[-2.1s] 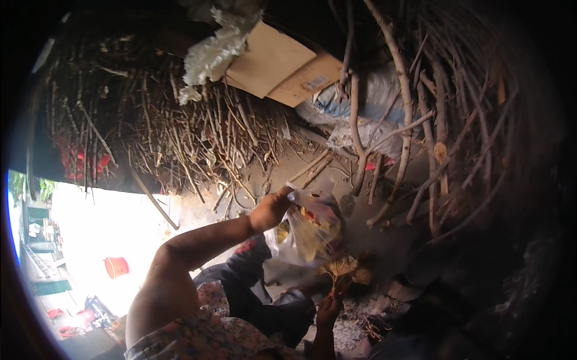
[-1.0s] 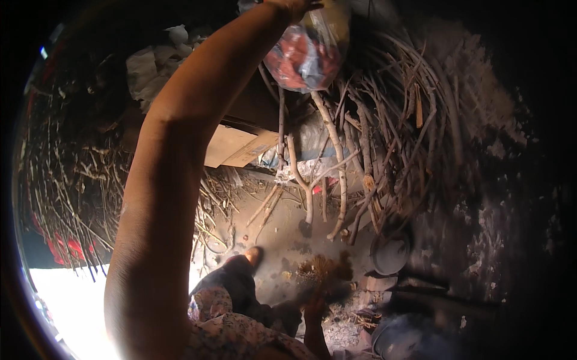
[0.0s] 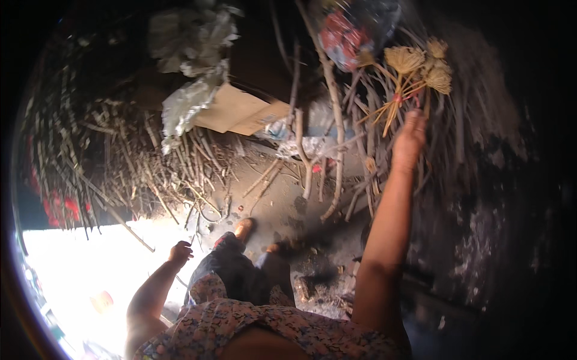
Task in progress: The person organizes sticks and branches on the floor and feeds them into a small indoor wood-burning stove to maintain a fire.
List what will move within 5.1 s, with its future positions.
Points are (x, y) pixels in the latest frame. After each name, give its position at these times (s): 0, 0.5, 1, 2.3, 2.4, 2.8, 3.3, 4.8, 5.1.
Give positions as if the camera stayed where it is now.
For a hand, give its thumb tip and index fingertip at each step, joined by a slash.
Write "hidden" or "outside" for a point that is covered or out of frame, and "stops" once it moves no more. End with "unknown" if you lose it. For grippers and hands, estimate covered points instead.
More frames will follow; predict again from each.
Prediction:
bunch of dried yellow flower stalks: (417, 74) (387, 95) stops
long bundle of yellow reeds: hidden hidden hidden hidden hidden hidden hidden (239, 7) (282, 66)
left hand: (189, 249)/(191, 246) (188, 278)/(189, 277) (73, 243)/(68, 239) unknown
right hand: (414, 120)/(414, 116) (293, 263)/(296, 257) (286, 255)/(290, 255) (213, 230)/(213, 227) (210, 233)/(210, 231) (205, 229)/(204, 224) unknown

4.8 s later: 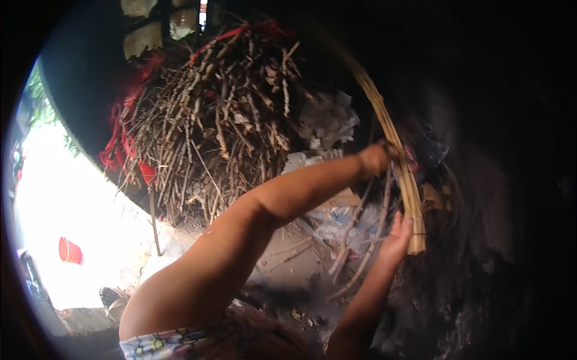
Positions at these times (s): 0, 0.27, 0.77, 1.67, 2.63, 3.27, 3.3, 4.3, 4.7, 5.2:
long bundle of yellow reeds: (386, 126) (374, 166) (364, 199) stops
bundle of branches tied with red ribbon: (239, 76) (239, 76) (239, 76) (240, 74) (236, 77) (231, 76) (229, 77) (247, 104) (246, 109) (248, 112)
left hand: (396, 157)/(392, 153) (345, 234)/(359, 217) (158, 118)/(162, 110) (195, 71)/(212, 77) (201, 74)/(208, 83) (197, 83)/(204, 83) (198, 84)/(205, 84) (185, 93)/(207, 94) (182, 89)/(209, 89) unknown
right hand: (409, 224)/(408, 212) (393, 259)/(389, 249) (376, 196)/(367, 189) (284, 40)/(288, 44) (276, 43)/(280, 46) (262, 32)/(268, 43) (260, 36)/(266, 47) (267, 181)/(271, 183) (259, 189)/(263, 189) (275, 185)/(283, 175)

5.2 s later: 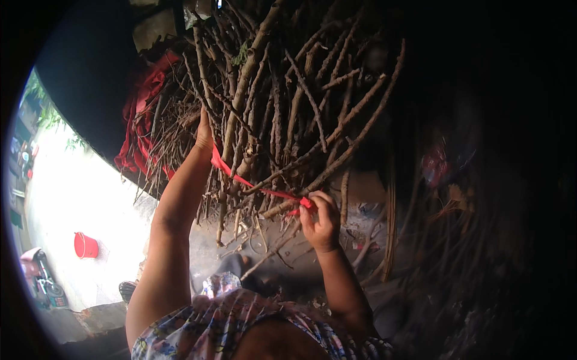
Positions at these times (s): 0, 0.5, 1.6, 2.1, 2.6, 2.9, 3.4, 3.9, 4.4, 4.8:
bundle of branches tied with red ribbon: (275, 126) (278, 135) (302, 159) (356, 290) (309, 339) (301, 331) (303, 274) (303, 259) stops
right hand: (304, 205)/(313, 197) (337, 155)/(363, 143) (338, 194)/(344, 178) (360, 282)/(360, 269) (317, 349)/(319, 340) (306, 348)/(309, 340) (286, 293)/(286, 292) (268, 311)/(266, 311) (238, 325)/(237, 325) (233, 321)/(231, 323)

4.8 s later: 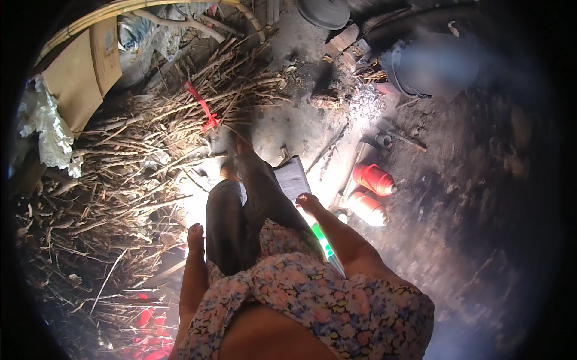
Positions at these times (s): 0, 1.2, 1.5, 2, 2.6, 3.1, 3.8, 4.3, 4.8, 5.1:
handful of thin twigs: hidden hidden hidden hidden hidden hidden hidden hidden (46, 297) (67, 315)
left hand: (198, 226)/(197, 223) (201, 216)/(198, 214) (208, 229)/(206, 228) (201, 272)/(201, 270) (131, 358)/outside (116, 329)/(90, 334) (116, 329)/(90, 333) (113, 331)/(89, 335) (110, 329)/(88, 334) (112, 332)/(91, 338)

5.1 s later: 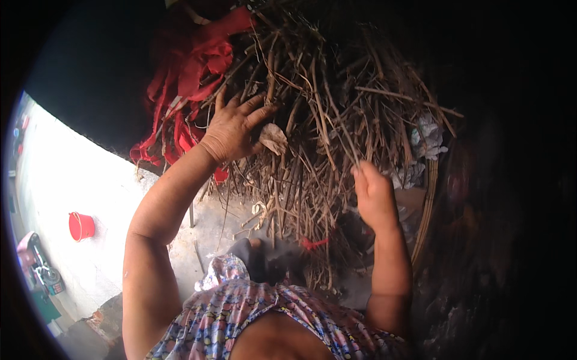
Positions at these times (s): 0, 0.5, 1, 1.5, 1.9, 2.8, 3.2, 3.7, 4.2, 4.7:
handful of thin twigs: (343, 130) (354, 265) (323, 290) (349, 317) (364, 302) (339, 289) (343, 295) (341, 296) (345, 297) (341, 290)
left hand: (262, 143)/(282, 105) (258, 125)/(273, 99) (335, 272)/(364, 262) (345, 307)/(346, 304) (368, 298)/(365, 302) (346, 286)/(343, 289) (345, 294)/(345, 296) (347, 291)/(346, 293) (343, 302)/(344, 298) (339, 294)/(339, 288)
right hand: (356, 171)/(358, 173) (350, 280)/(347, 279) (319, 311)/(320, 305) (351, 337)/(345, 336) (355, 315)/(352, 315) (328, 298)/(327, 297) (332, 305)/(331, 304) (330, 304)/(330, 304) (330, 310)/(330, 307) (339, 343)/(332, 341)

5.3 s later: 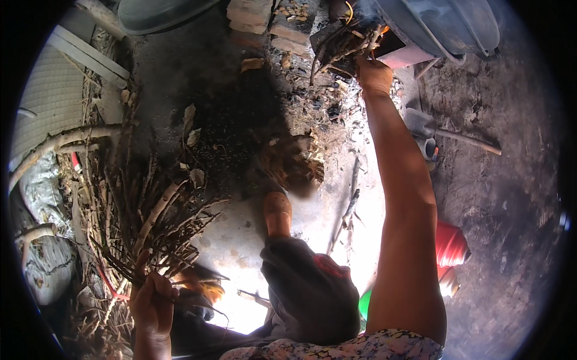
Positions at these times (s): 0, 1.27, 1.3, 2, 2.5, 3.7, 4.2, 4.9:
handful of thin twigs: (139, 276) (139, 276) (139, 276) (139, 274) (135, 271) (141, 260) (219, 182) (345, 94)
short stick with a burning tip: (371, 45) (376, 48) (376, 48) (381, 56) stops
left hand: (150, 277)/(146, 251) (149, 276)/(147, 251) (149, 276)/(147, 251) (151, 274)/(147, 249) (149, 269)/(141, 241) (153, 273)/(146, 242) (164, 272)/(163, 243) (158, 272)/(159, 251)
right hand: (359, 53)/(357, 66) (362, 65)/(361, 75) (362, 65)/(362, 75) (303, 153)/(305, 147) (176, 288)/(171, 275) (181, 267)/(183, 263) (237, 185)/(232, 181) (345, 114)/(335, 120)

